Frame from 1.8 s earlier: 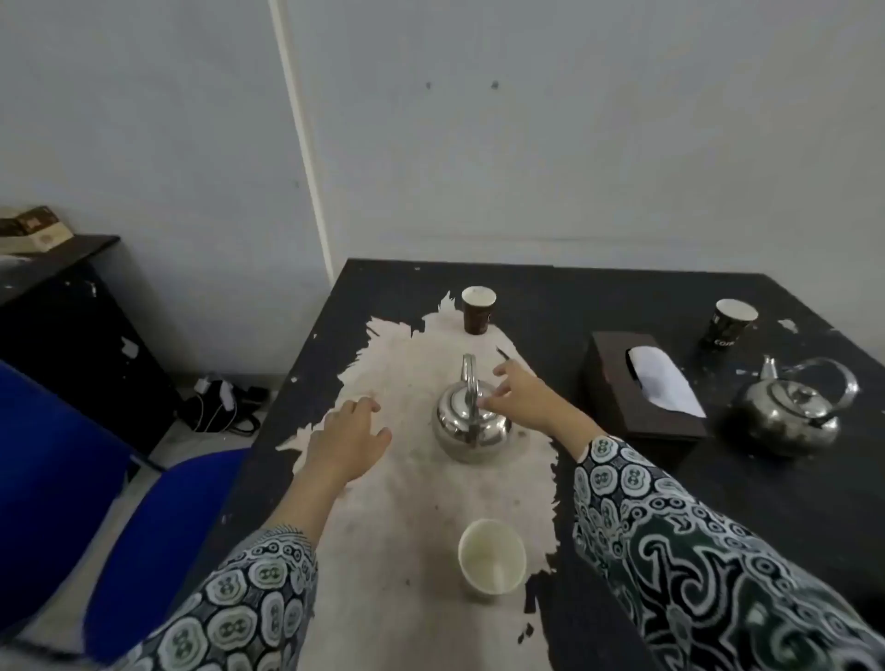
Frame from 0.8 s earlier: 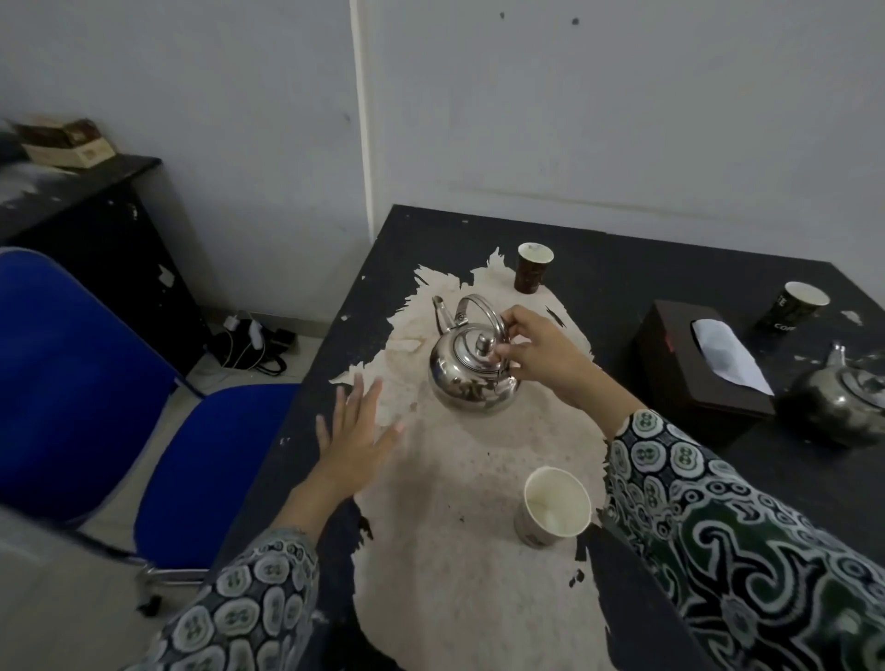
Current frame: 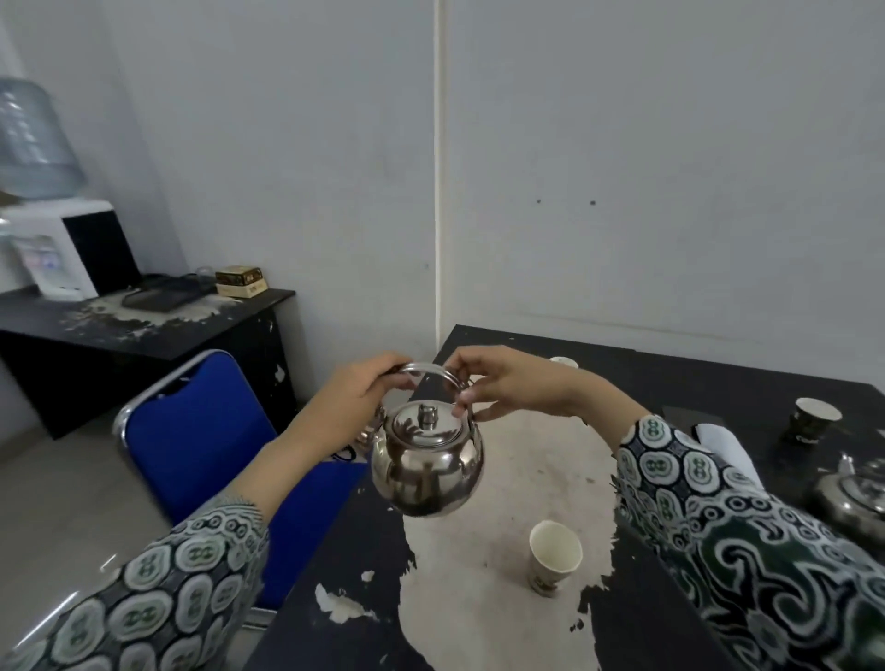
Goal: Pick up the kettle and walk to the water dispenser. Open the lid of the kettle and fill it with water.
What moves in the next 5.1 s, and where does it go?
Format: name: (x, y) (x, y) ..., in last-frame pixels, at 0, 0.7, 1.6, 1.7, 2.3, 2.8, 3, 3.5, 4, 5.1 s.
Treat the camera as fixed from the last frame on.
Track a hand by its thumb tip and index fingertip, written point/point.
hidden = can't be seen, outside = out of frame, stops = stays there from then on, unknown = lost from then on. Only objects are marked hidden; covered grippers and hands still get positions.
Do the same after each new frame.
stainless steel kettle: (427, 458) (184, 440) outside outside outside outside outside (32, 285) (44, 289) (52, 298)
round steel kettle lid with knob: (426, 423) (182, 392) outside outside outside outside outside (32, 278) (44, 283) (50, 291)
left hand: (404, 370)/(423, 365) (140, 328)/(167, 336) outside outside outside outside outside (32, 275)/(31, 278) (46, 282)/(40, 284) (54, 298)/(56, 302)
right hand: (462, 400)/(447, 392) (232, 340)/(203, 338) outside outside outside outside outside (44, 276)/(47, 277) (56, 283)/(55, 282) (43, 291)/(57, 293)

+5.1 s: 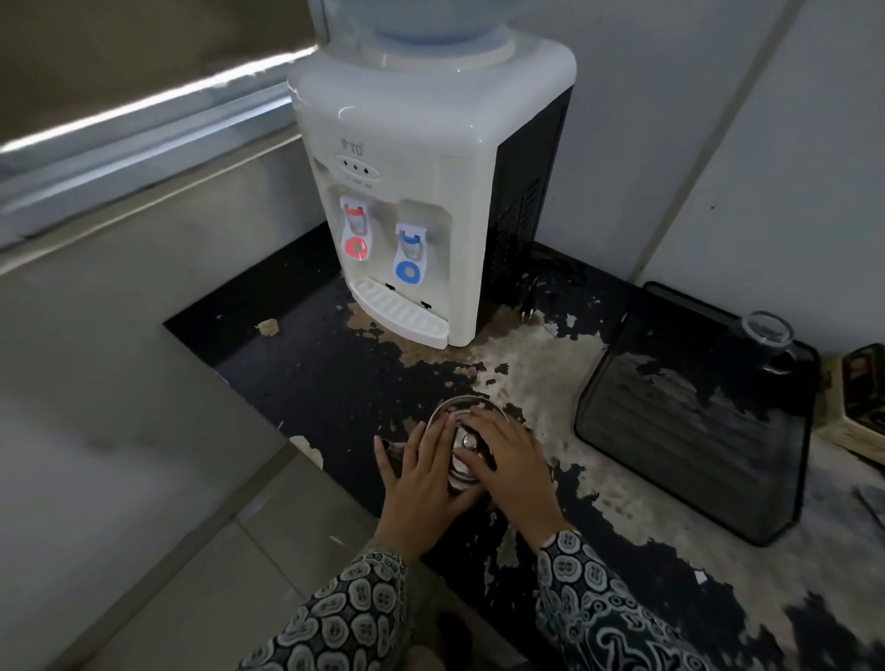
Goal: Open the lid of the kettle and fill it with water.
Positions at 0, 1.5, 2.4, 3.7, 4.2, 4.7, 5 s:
stainless steel kettle: (463, 451) (472, 456) (471, 460) (417, 426) (392, 341) (397, 309) (398, 300)
round steel kettle lid with knob: (469, 443) (521, 415) hidden (544, 476) stops
left hand: (480, 472)/(451, 433) (477, 471)/(452, 401) (470, 512)/(453, 407) (406, 466)/(394, 388) (405, 371)/(374, 308) (394, 344)/(394, 271) (391, 330)/(399, 257)
right hand: (455, 448)/(459, 414) (538, 403)/(523, 399) (493, 418)/(488, 403) (445, 423)/(461, 411) (422, 343)/(430, 342) (421, 308)/(430, 324) (429, 274)/(425, 278)

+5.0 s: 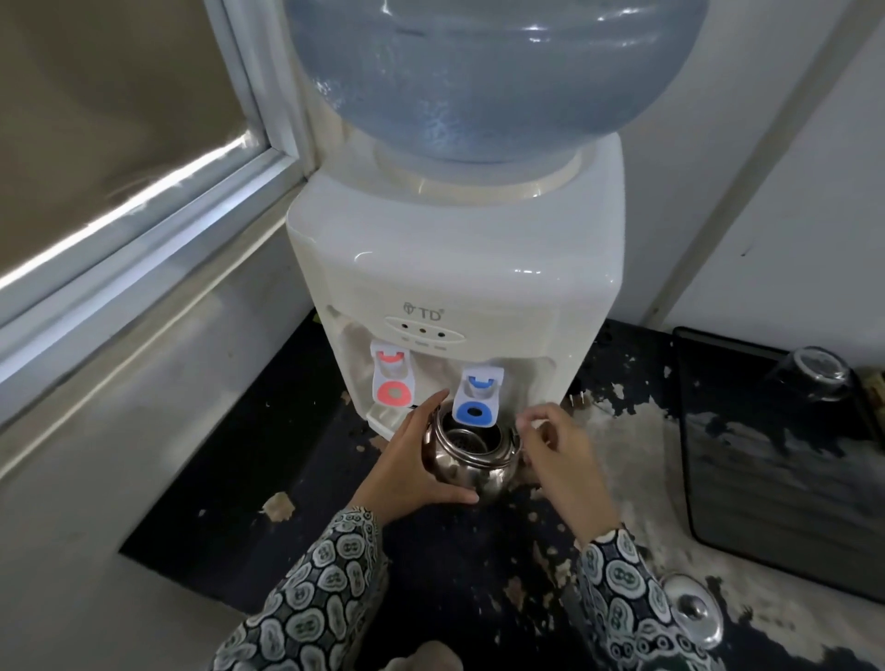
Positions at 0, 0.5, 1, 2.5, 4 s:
left hand: (483, 502)/(448, 390) (481, 490)/(439, 376) (479, 496)/(438, 381) (483, 493)/(441, 376) (485, 500)/(466, 399)
right hand: (515, 420)/(510, 425) (489, 413)/(493, 429) (499, 425)/(496, 451) (493, 467)/(511, 428) (515, 456)/(515, 429)

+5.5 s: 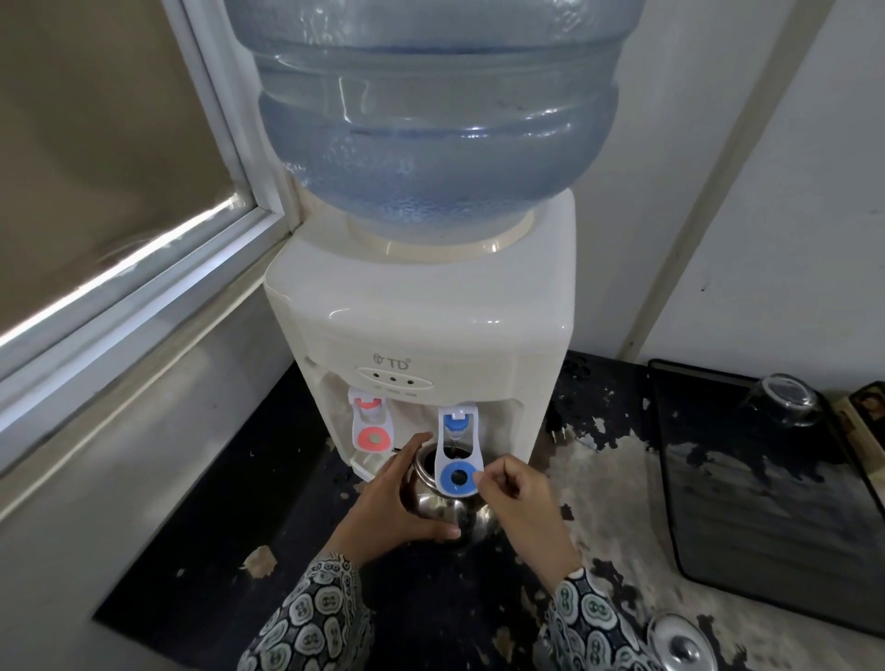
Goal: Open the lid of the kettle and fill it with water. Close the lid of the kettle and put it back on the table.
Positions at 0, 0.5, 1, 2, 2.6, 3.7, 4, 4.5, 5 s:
stainless steel kettle: (451, 501) (446, 493) (449, 496) (555, 647) (568, 669) outside (550, 663) outside outside
round steel kettle lid with knob: (682, 647) (682, 647) (682, 647) (682, 647) (673, 653) (537, 644) (537, 641) (558, 651) (552, 652)
left hand: (464, 539)/(441, 436) (464, 537)/(439, 434) (466, 546)/(439, 440) outside/(526, 628) outside/(527, 635) outside/(527, 617) outside/(527, 625) outside/(534, 636) (556, 649)/(532, 648)
right hand: (472, 476)/(480, 495) (471, 461)/(476, 473) (475, 481)/(513, 465) (586, 662)/(612, 599) outside/(665, 643) (551, 658)/(529, 631) outside/(522, 626) outside/(553, 659) (575, 634)/(564, 642)

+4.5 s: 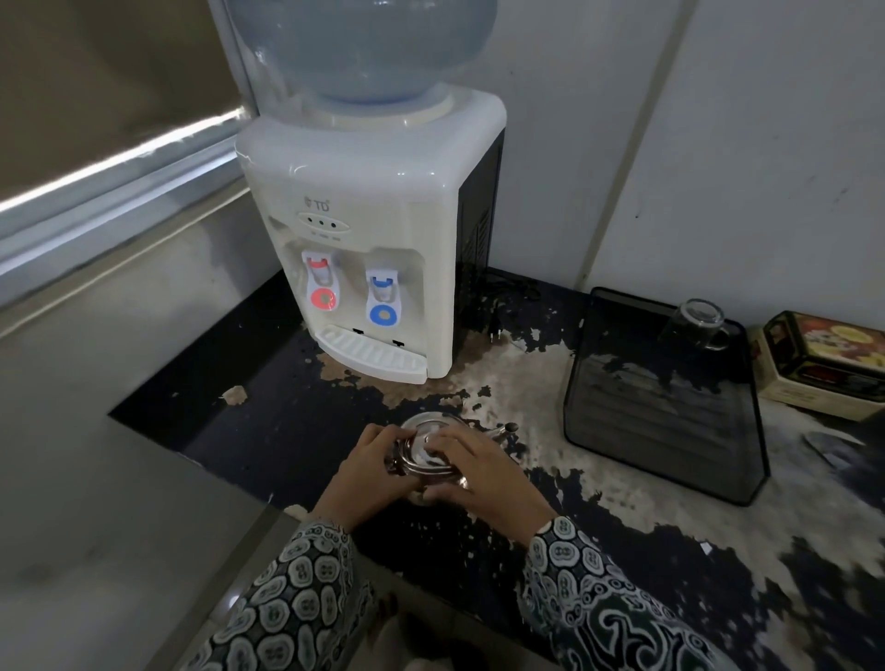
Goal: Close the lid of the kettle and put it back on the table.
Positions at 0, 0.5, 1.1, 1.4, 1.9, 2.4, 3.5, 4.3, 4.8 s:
stainless steel kettle: (430, 458) (432, 467) (437, 465) (446, 494) outside hidden hidden hidden hidden
round steel kettle lid with knob: (431, 445) (433, 454) (439, 457) (447, 492) outside hidden hidden hidden hidden
left hand: (434, 480)/(419, 439) (429, 441)/(417, 448) (424, 434)/(426, 423) (433, 466)/(431, 471) outside unknown
right hand: (425, 481)/(426, 448) (445, 433)/(437, 440) (446, 429)/(447, 424) (459, 459)/(460, 449) outside unknown

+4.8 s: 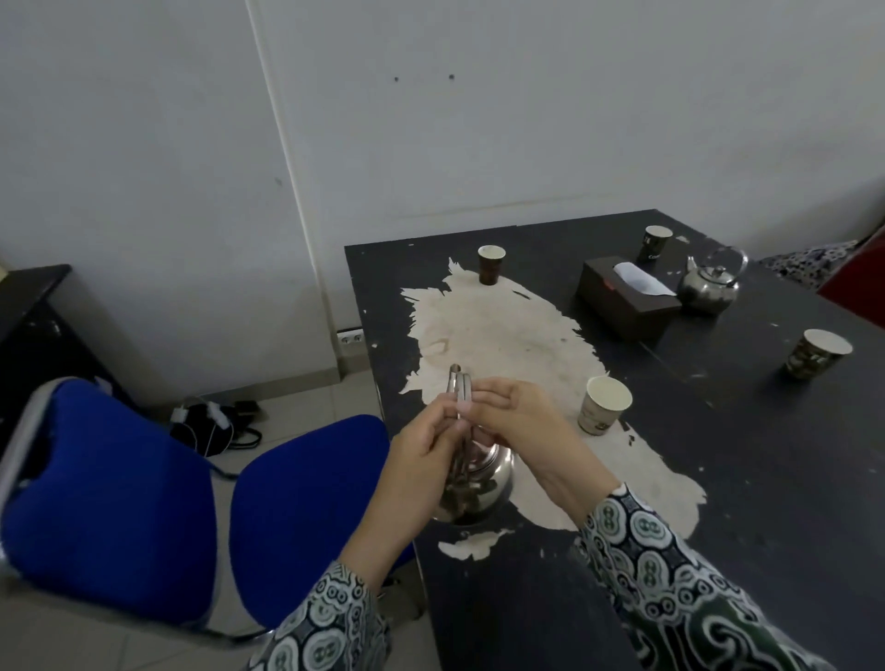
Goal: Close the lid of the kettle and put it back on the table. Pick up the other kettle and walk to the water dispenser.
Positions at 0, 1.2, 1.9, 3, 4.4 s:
stainless steel kettle: (470, 476) (561, 337) (540, 323) (553, 322) (553, 322)
round steel kettle lid with knob: (474, 451) (561, 325) (540, 311) (549, 310) (549, 310)
stainless steel kettle: (708, 288) (708, 288) (708, 288) (708, 288) (738, 276)
left hand: (472, 421)/(493, 417) (513, 442)/(493, 397) (489, 448)/(491, 400) (640, 297)/(636, 297) (694, 299)/(672, 279)
right hand: (459, 406)/(452, 395) (574, 303)/(554, 306) (550, 287)/(533, 288) (747, 296)/(731, 298) (748, 244)/(746, 248)

